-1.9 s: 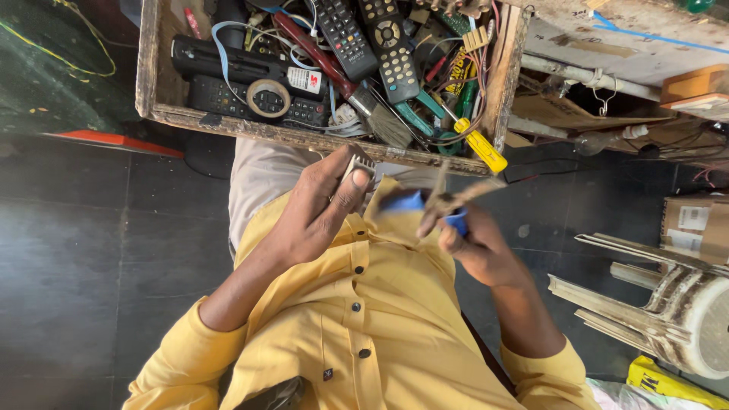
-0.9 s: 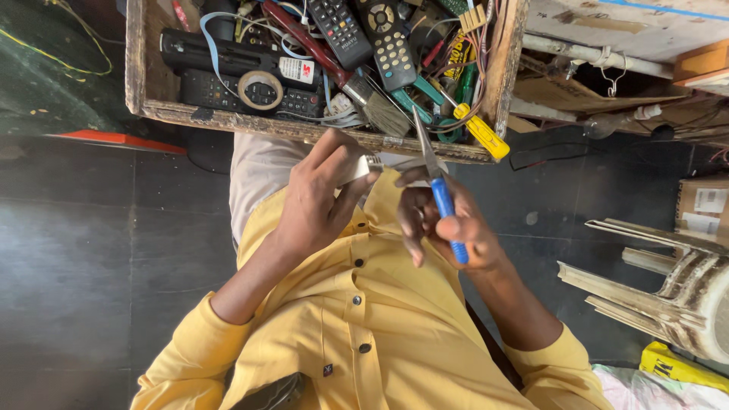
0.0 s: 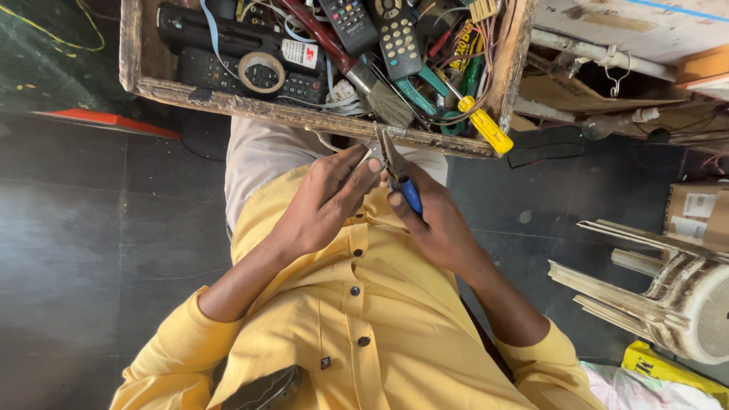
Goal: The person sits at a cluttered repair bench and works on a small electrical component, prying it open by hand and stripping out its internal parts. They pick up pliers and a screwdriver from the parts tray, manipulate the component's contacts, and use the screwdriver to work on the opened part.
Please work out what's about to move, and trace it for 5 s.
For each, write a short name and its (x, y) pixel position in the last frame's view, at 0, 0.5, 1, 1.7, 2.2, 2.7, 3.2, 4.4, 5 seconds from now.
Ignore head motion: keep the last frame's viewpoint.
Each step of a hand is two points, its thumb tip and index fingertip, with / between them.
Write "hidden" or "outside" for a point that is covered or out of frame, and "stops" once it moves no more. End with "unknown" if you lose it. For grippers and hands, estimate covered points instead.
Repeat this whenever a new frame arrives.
blue-handled needle-nose pliers: (398, 177) (396, 186) (381, 196) (404, 192) (382, 197) (380, 195) (418, 174) (400, 203) (388, 197)
finned aluminium heat sink: (369, 158) (366, 174) (347, 188) (342, 185) (348, 185) (347, 192) (343, 188) (354, 198) (344, 200)
left hand: (374, 163)/(364, 185) (376, 169)/(360, 197) (366, 202)/(339, 184) (353, 203)/(335, 185) (361, 199)/(341, 186) (365, 206)/(338, 200) (356, 213)/(345, 192) (361, 216)/(355, 206) (335, 167)/(354, 219)
right hand: (387, 194)/(389, 171) (380, 196)/(386, 181) (370, 214)/(375, 208) (389, 204)/(386, 174) (365, 216)/(370, 171) (365, 212)/(372, 203) (405, 192)/(391, 180) (397, 226)/(391, 231) (371, 207)/(368, 159)

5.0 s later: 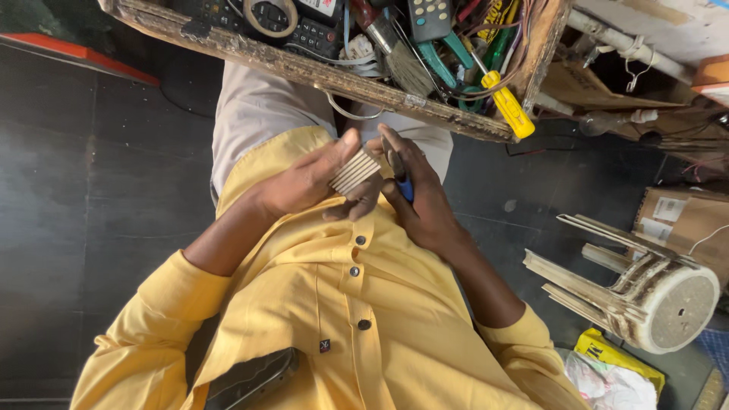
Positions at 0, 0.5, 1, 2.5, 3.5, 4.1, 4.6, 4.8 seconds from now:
blue-handled needle-nose pliers: (400, 173) (409, 164) (421, 173) (429, 170) (408, 162) (412, 165) (398, 187) (402, 198)
finned aluminium heat sink: (354, 172) (366, 181) (367, 193) (376, 155) (373, 159) (381, 163) (373, 183) (368, 191)
left hand: (350, 133)/(362, 194) (369, 144)/(374, 198) (375, 156)/(375, 221) (375, 157)/(376, 176) (400, 180)/(378, 142) (403, 179)/(360, 176) (400, 208)/(370, 186) (390, 221)/(374, 190)
right hand: (379, 182)/(382, 128) (379, 176)/(393, 118) (369, 177)/(393, 123) (412, 185)/(400, 156) (387, 178)/(390, 143) (393, 166)/(397, 136) (390, 199)/(393, 182) (389, 209)/(391, 194)

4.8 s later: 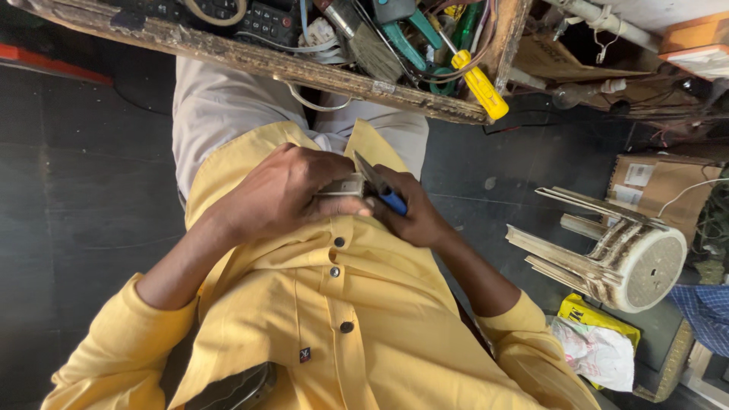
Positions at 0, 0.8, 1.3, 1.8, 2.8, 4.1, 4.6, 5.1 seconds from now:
blue-handled needle-nose pliers: (382, 187) (402, 100) (388, 31) stops
finned aluminium heat sink: (343, 187) (338, 155) (408, 151) (403, 162) (348, 69) outside outside outside
small black three-legged transistor: hidden hidden hidden hidden (431, 52) outside outside outside
left hand: (368, 217)/(349, 185) (360, 181)/(340, 149) (431, 185)/(422, 128) (408, 160)/(425, 163) (356, 63)/(373, 51) outside outside outside
right hand: (368, 202)/(369, 186) (417, 128)/(452, 77) (420, 126)/(422, 86) (393, 145)/(427, 83) (420, 72)/(438, 37) outside outside outside

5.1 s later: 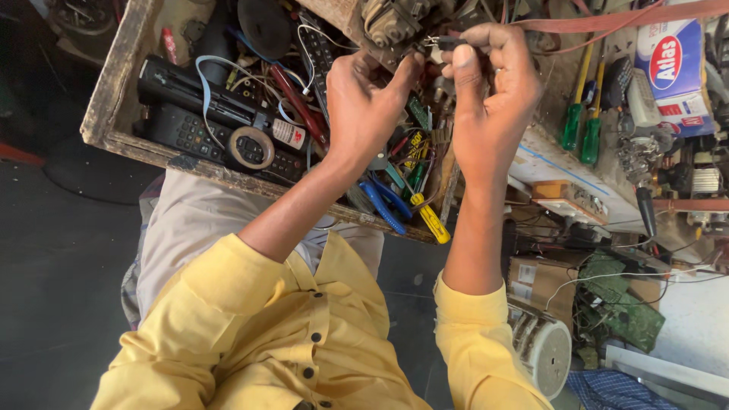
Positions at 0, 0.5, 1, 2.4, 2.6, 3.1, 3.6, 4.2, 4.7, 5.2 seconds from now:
finned aluminium heat sink: (379, 159) (402, 127) (399, 131) hidden hidden hidden hidden (376, 117) (401, 178) (415, 186)
small black three-legged transistor: (448, 43) (435, 53) (426, 61) (420, 54) (419, 53) (420, 53) (423, 53) (465, 78) (416, 191) (420, 201)
left hand: (415, 56)/(408, 68) (410, 82)/(410, 86) (412, 89)/(407, 94) (400, 77)/(404, 84) (400, 77)/(404, 83) (401, 76)/(405, 81) (401, 76)/(406, 83) (363, 119)/(381, 75) (397, 198)/(407, 152) (410, 202)/(415, 149)
right hand: (462, 47)/(466, 47) (450, 54)/(455, 39) (435, 53)/(441, 43) (431, 39)/(434, 29) (432, 38)/(434, 28) (433, 37)/(435, 30) (438, 42)/(436, 28) (487, 67)/(475, 69) (422, 186)/(425, 177) (425, 215)/(432, 204)

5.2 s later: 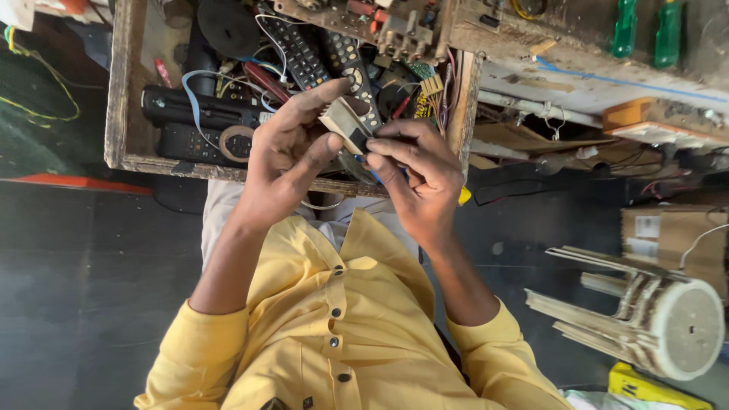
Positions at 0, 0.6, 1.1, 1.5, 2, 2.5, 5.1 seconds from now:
finned aluminium heat sink: (346, 124) (374, 131) (363, 135) (420, 130) (522, 124) (488, 123) (424, 167)
small black three-legged transistor: (359, 140) (387, 147) (373, 150) (423, 148) (518, 135) (485, 133) (421, 175)
left hand: (343, 143)/(339, 84) (378, 159)/(360, 84) (369, 160)/(356, 94) (420, 154)/(416, 91) (518, 138)/(523, 101) (487, 132)/(487, 101) (432, 154)/(428, 167)
right hand: (373, 155)/(375, 141) (391, 165)/(399, 152) (379, 176)/(387, 162) (489, 160)/(500, 145) outside outside unknown

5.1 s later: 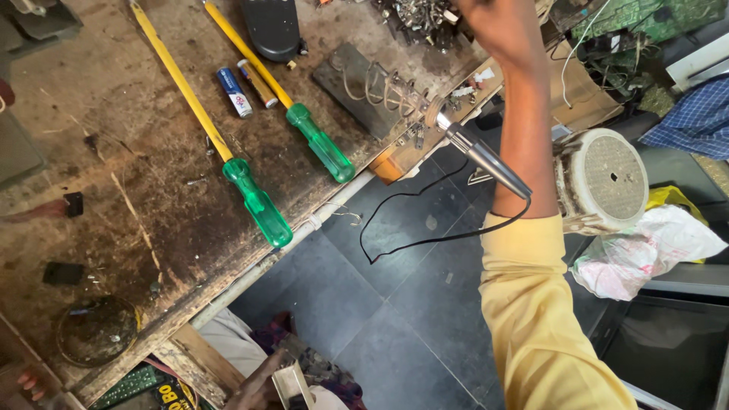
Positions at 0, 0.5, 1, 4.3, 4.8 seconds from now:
finned aluminium heat sink: (293, 387) (296, 387) (299, 387) (274, 384) (275, 386)
left hand: (287, 376)/(301, 363) (285, 373)/(302, 364) (287, 368)/(305, 364) (269, 345)/(300, 376) (267, 345)/(296, 370)

